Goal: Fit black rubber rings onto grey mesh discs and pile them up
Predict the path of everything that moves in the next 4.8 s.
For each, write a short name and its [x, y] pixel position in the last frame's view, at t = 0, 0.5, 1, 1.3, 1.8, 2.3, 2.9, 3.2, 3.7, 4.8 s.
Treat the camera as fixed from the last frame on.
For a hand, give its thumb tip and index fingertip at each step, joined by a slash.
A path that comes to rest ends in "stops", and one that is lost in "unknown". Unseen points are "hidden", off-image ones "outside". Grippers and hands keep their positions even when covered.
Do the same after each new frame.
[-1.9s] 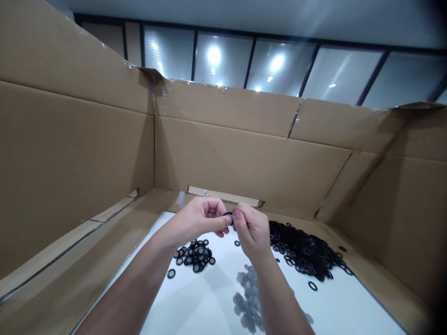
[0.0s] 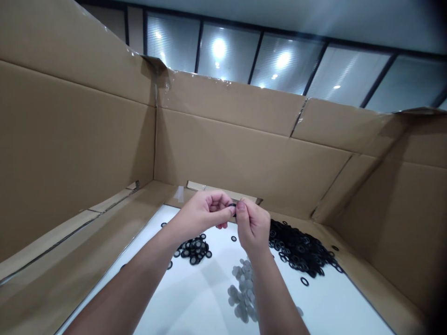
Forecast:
black rubber ring with mesh disc: [233, 209] [242, 202] [236, 204] [236, 204] [234, 209] [237, 208] [237, 207] [237, 203] [230, 205] [226, 202]
left hand: [238, 209]/[233, 214] [238, 202]/[233, 213] [235, 195]/[228, 212] [235, 196]/[228, 212] [232, 198]/[221, 214] [236, 202]/[226, 219] [234, 201]/[225, 218] [239, 207]/[235, 208] [233, 202]/[227, 206] [233, 202]/[225, 206]
right hand: [239, 204]/[241, 223] [250, 197]/[245, 215] [241, 200]/[234, 216] [241, 200]/[233, 215] [241, 199]/[240, 220] [244, 204]/[238, 222] [245, 201]/[240, 219] [246, 199]/[238, 218] [231, 210]/[227, 197] [224, 207]/[222, 196]

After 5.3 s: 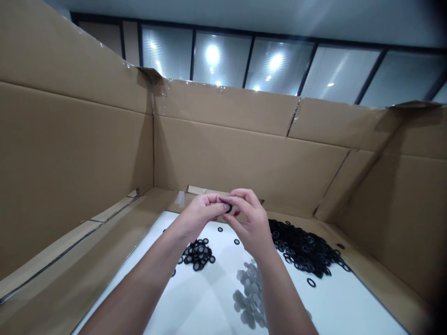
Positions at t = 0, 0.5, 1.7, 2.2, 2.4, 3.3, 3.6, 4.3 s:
left hand: [232, 206]/[226, 210] [231, 205]/[221, 210] [233, 207]/[220, 211] [232, 206]/[220, 211] [232, 205]/[223, 211] [230, 204]/[230, 207] [227, 198]/[223, 206] [234, 200]/[228, 209]
right hand: [224, 212]/[221, 200] [224, 211]/[224, 202] [226, 210]/[229, 180] [225, 210]/[228, 180] [226, 210]/[228, 182] [227, 209]/[229, 185] [233, 203]/[233, 198] [240, 200]/[239, 217]

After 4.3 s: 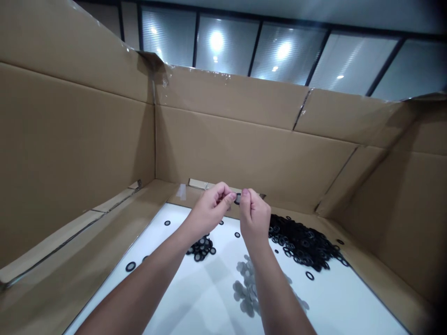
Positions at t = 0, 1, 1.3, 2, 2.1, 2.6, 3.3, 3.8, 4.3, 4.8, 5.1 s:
black rubber ring with mesh disc: [238, 198] [228, 198] [229, 199] [230, 199] [231, 200] [230, 200] hidden hidden hidden hidden hidden
black rubber ring: hidden hidden hidden hidden hidden hidden hidden [282, 242] [242, 247] [236, 231] [242, 225]
left hand: [238, 194]/[232, 203] [233, 196]/[226, 201] [234, 197]/[228, 202] [235, 198]/[227, 202] [235, 199]/[228, 203] [234, 201]/[231, 204] [201, 245]/[203, 240] [220, 241]/[218, 236] [248, 248]/[239, 251] [239, 232]/[231, 236] [243, 225]/[238, 228]
right hand: [244, 193]/[242, 210] [234, 204]/[232, 183] [231, 204]/[228, 182] [229, 205]/[230, 177] [230, 204]/[231, 177] [228, 204]/[227, 177] [290, 244]/[288, 242] [281, 243]/[279, 245] [254, 250]/[251, 250] [249, 292]/[250, 291] [252, 252]/[256, 251]

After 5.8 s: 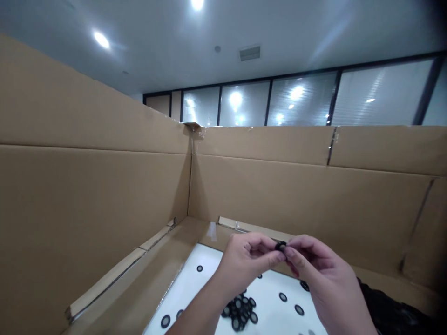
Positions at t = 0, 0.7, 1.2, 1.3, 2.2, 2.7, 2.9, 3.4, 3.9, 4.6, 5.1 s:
black rubber ring: [281, 248] [282, 255] [288, 257] [289, 258] [284, 256] [276, 252] [280, 256] [278, 266] [284, 267] [274, 267] [272, 260]
grey mesh disc: [282, 248] [283, 255] [288, 259] [289, 259] [284, 255] [277, 253] [280, 257] [279, 266] [286, 267] [277, 263] [272, 261]
left hand: [290, 259]/[281, 254] [288, 262]/[285, 258] [290, 263]/[284, 261] [290, 261]/[284, 260] [292, 265]/[279, 256] [285, 258]/[277, 255] [287, 261]/[279, 263] [285, 267]/[272, 270] [287, 266]/[277, 271] [283, 276]/[276, 278] [279, 268]/[273, 274]
right hand: [284, 250]/[287, 250] [283, 253]/[288, 259] [287, 253]/[292, 264] [287, 254]/[294, 266] [286, 252]/[295, 266] [285, 248]/[285, 267] [287, 251]/[289, 275] [286, 256]/[286, 284] [294, 258]/[290, 288] [275, 259]/[289, 287] [271, 257]/[280, 273]

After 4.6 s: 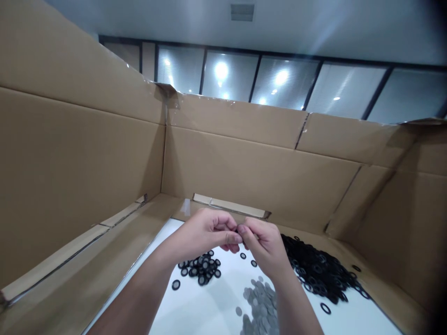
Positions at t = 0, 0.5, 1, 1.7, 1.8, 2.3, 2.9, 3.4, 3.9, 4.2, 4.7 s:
black rubber ring: [239, 231] [238, 225] [242, 224] [242, 221] [242, 221] [246, 220] [242, 216] [248, 216] [248, 219] [242, 235] [248, 218]
grey mesh disc: [242, 228] [238, 226] [242, 224] [242, 221] [242, 221] [246, 220] [242, 217] [248, 217] [248, 220] [242, 235] [248, 219]
left hand: [246, 237]/[240, 240] [243, 231]/[237, 236] [243, 227]/[242, 238] [240, 224]/[232, 233] [240, 224]/[232, 232] [245, 219]/[241, 224] [247, 217]/[243, 216] [246, 217]/[246, 218] [248, 221]/[245, 223] [243, 237]/[240, 238] [246, 219]/[242, 222]
right hand: [241, 224]/[249, 246] [237, 223]/[244, 235] [245, 215]/[246, 228] [245, 215]/[248, 228] [246, 216]/[249, 230] [249, 214]/[253, 230] [246, 211]/[246, 221] [250, 211]/[252, 220] [249, 216]/[253, 224] [242, 228]/[249, 236] [250, 214]/[251, 225]

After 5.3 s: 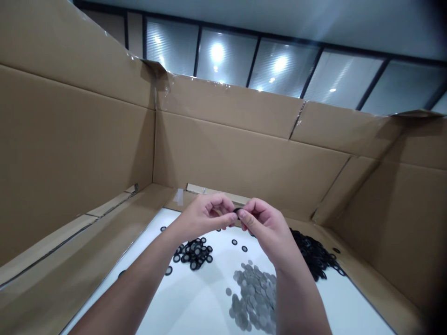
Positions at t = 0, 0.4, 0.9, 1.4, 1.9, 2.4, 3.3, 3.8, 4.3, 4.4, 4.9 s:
black rubber ring: [238, 213] [244, 203] [235, 216] [240, 215] [242, 204] [238, 214] [243, 208] [239, 213] [243, 216] [247, 212] [240, 212]
grey mesh disc: [238, 214] [244, 204] [242, 210] [240, 215] [242, 205] [238, 214] [243, 208] [239, 213] [243, 216] [247, 212] [240, 212]
left hand: [239, 216]/[233, 218] [242, 206]/[239, 214] [232, 221]/[225, 230] [237, 217]/[233, 228] [238, 207]/[241, 215] [234, 215]/[229, 227] [240, 214]/[239, 222] [236, 215]/[227, 229] [241, 220]/[236, 233] [243, 219]/[241, 228] [236, 213]/[233, 219]
right hand: [239, 208]/[244, 219] [244, 200]/[244, 208] [237, 210]/[239, 223] [242, 210]/[246, 223] [244, 200]/[243, 209] [238, 210]/[237, 220] [242, 204]/[241, 213] [239, 209]/[239, 221] [245, 211]/[246, 223] [248, 208]/[247, 220] [243, 210]/[241, 218]

